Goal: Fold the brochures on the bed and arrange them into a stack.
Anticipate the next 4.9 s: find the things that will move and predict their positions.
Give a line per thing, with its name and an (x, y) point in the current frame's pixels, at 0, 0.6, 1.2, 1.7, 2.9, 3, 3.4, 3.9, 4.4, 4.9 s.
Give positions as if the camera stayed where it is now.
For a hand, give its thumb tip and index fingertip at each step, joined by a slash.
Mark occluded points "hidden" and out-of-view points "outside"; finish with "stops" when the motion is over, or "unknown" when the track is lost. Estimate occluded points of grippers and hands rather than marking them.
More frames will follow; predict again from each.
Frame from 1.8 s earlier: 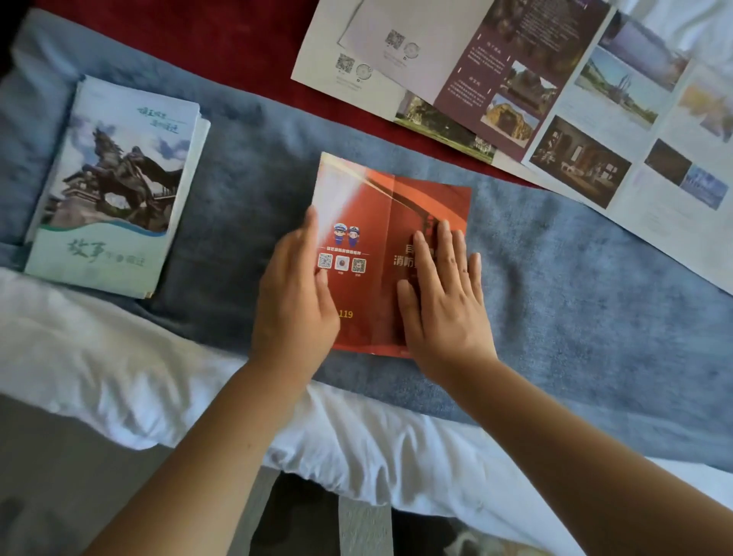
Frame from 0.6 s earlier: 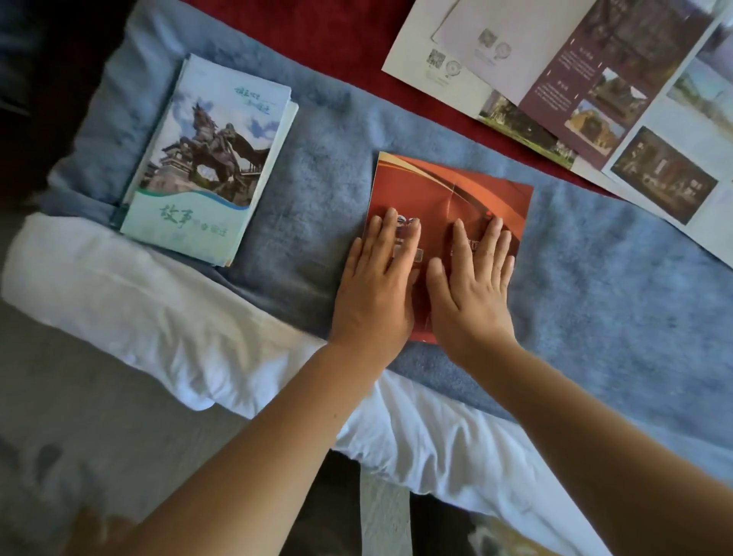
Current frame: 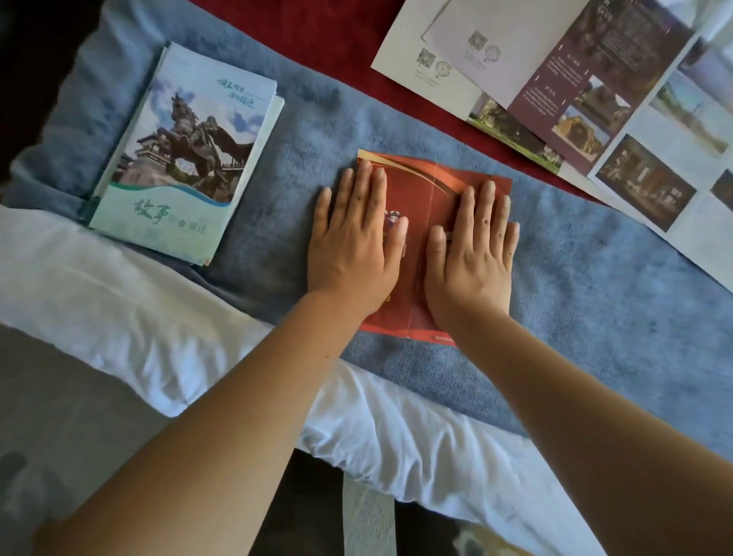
red fire safety brochure: (424, 246) (409, 251) (406, 259) (402, 257) (399, 221) (411, 222) (434, 217) (430, 227) (430, 226) (425, 217)
left hand: (398, 221)/(373, 172) (393, 230)/(379, 183) (393, 223)/(370, 172) (382, 224)/(362, 187) (424, 226)/(364, 150) (427, 231)/(349, 153) (476, 244)/(387, 138) (430, 236)/(404, 178) (419, 234)/(397, 185) (399, 198)/(365, 141)
right hand: (442, 228)/(476, 190) (421, 220)/(438, 194) (419, 227)/(421, 178) (418, 259)/(402, 208) (377, 234)/(425, 160) (377, 237)/(421, 171) (464, 221)/(458, 190) (479, 250)/(517, 201) (440, 236)/(470, 192) (432, 224)/(462, 176)

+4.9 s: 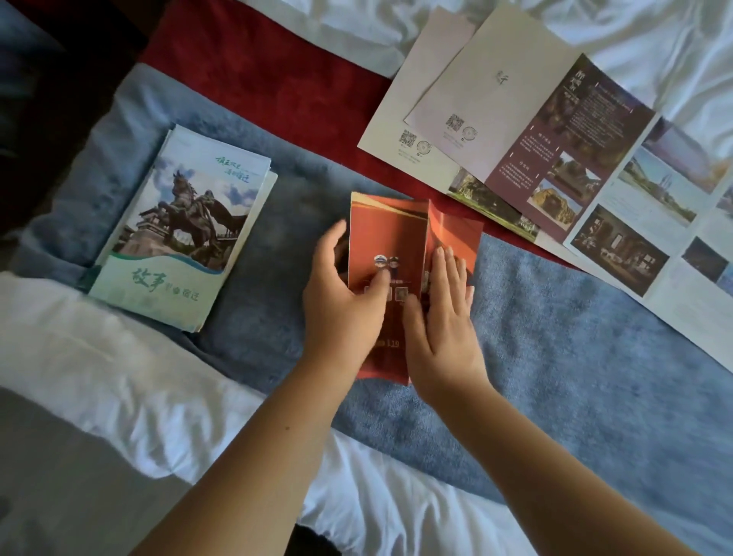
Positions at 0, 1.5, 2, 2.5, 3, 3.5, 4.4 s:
red fire safety brochure: (407, 287) (396, 331) (397, 332) (343, 354) (328, 333) (224, 249) (192, 226)
left hand: (382, 268)/(349, 218) (396, 323)/(394, 271) (393, 330)/(389, 285) (310, 308)/(336, 280) (307, 363)/(295, 316) (178, 272)/(194, 230) (217, 339)/(199, 274)
right hand: (413, 294)/(442, 247) (419, 326)/(428, 259) (405, 338)/(426, 295) (358, 304)/(341, 275) (344, 371)/(332, 322) (256, 296)/(246, 240) (209, 235)/(200, 188)

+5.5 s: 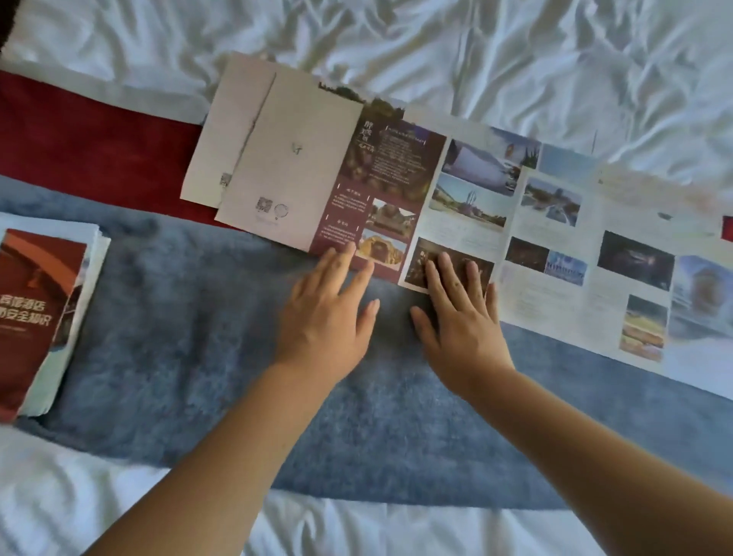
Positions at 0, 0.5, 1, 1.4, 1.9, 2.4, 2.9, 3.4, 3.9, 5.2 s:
brochure with brown jar cover and maroon panel: (504, 235) (476, 238) (459, 292) (434, 319) (440, 317) (441, 322) (455, 312) (462, 314) (458, 311) (473, 297)
left hand: (370, 304)/(362, 264) (358, 347)/(340, 298) (320, 369)/(303, 318) (276, 378)/(230, 325) (257, 363)/(204, 313) (304, 363)/(247, 308) (279, 367)/(216, 317) (265, 347)/(209, 296) (258, 305)/(211, 258) (470, 345)/(409, 279)
right hand: (418, 304)/(435, 258) (414, 366)/(420, 328) (385, 404)/(380, 360) (367, 416)/(360, 393) (423, 344)/(442, 295) (415, 353)/(414, 298) (367, 351)/(377, 301) (366, 344)/(377, 296) (354, 339)/(369, 292) (514, 351)/(523, 307)

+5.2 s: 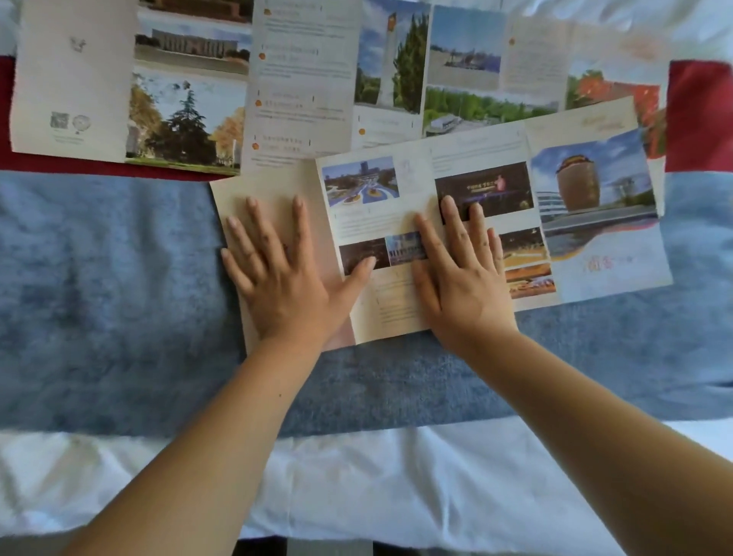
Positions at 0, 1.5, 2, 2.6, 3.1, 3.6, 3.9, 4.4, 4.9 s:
brochure with brown jar cover and maroon panel: (441, 229) (317, 275) (352, 270) (349, 268) (187, 280) (181, 288) (179, 291) (6, 271) outside
left hand: (370, 262)/(291, 199) (247, 276)/(190, 209) (352, 265)/(300, 207) (367, 269)/(304, 212) (120, 288)/(86, 237) (136, 325)/(99, 282) (127, 329)/(98, 285) outside outside
right hand: (421, 261)/(427, 211) (323, 284)/(348, 218) (392, 289)/(403, 234) (377, 287)/(382, 235) (179, 327)/(172, 272) (174, 348)/(175, 292) (164, 354)/(165, 301) outside outside

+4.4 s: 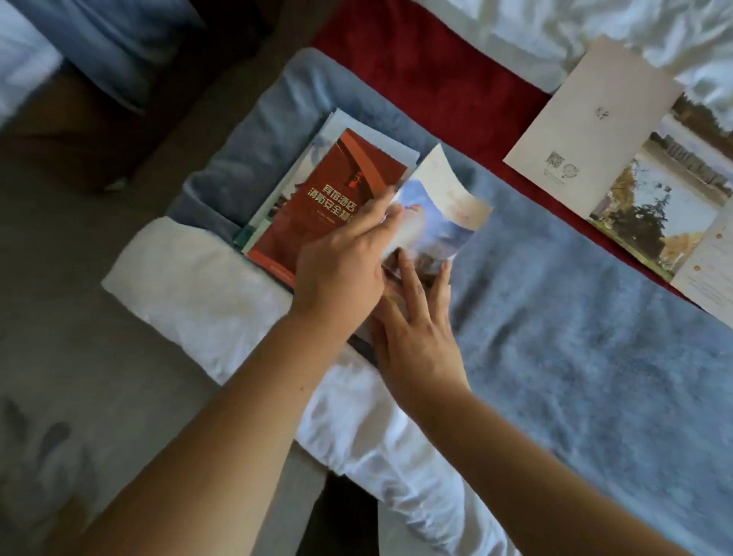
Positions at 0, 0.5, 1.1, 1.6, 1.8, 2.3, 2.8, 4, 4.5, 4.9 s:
brochure with brown jar cover and maroon panel: (418, 235) (347, 201) (350, 207) (329, 210) (315, 205) stops
brochure with red monument cover and park photos: (641, 183) (641, 183) (641, 183) (641, 183) (641, 183) (641, 183) (732, 257) (636, 360) (688, 382) (726, 412)
left hand: (371, 245)/(394, 207) (306, 213)/(314, 181) (328, 236)/(329, 193) (322, 237)/(325, 194) (386, 244)/(377, 205) (692, 332)/(689, 280) outside (498, 322)/(450, 246) (599, 366)/(566, 280) (720, 432)/(698, 358)
right hand: (375, 319)/(378, 269) (323, 256)/(330, 215) (341, 234)/(365, 181) (395, 248)/(402, 202) (512, 277)/(525, 231) (706, 359)/(701, 314) outside (703, 438)/outside (708, 439)/outside outside

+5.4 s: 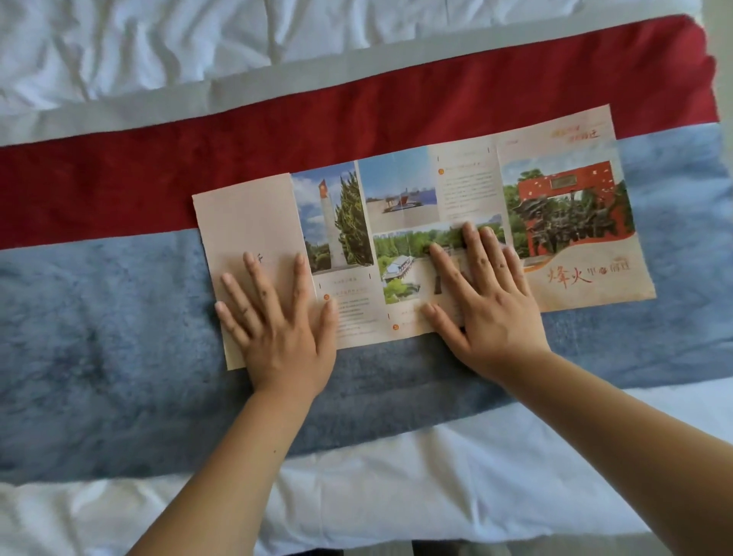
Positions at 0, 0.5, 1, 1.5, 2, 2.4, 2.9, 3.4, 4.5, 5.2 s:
brochure with red monument cover and park photos: (424, 241) (321, 264) (276, 280) (293, 269) (333, 260) (334, 258) (353, 247) (326, 241) (225, 281) (96, 306)
left hand: (329, 303)/(294, 259) (212, 342)/(179, 298) (126, 375)/(91, 333) (150, 358)/(100, 310) (291, 343)/(254, 282) (324, 328)/(279, 277) (324, 329)/(277, 277) (232, 359)/(232, 313) (111, 384)/(88, 351) outside
right hand: (430, 301)/(443, 242) (308, 334)/(318, 274) (259, 327)/(266, 267) (268, 323)/(273, 265) (364, 307)/(359, 260) (366, 307)/(359, 260) (343, 308)/(342, 260) (249, 335)/(242, 285) (114, 377)/(103, 332) outside

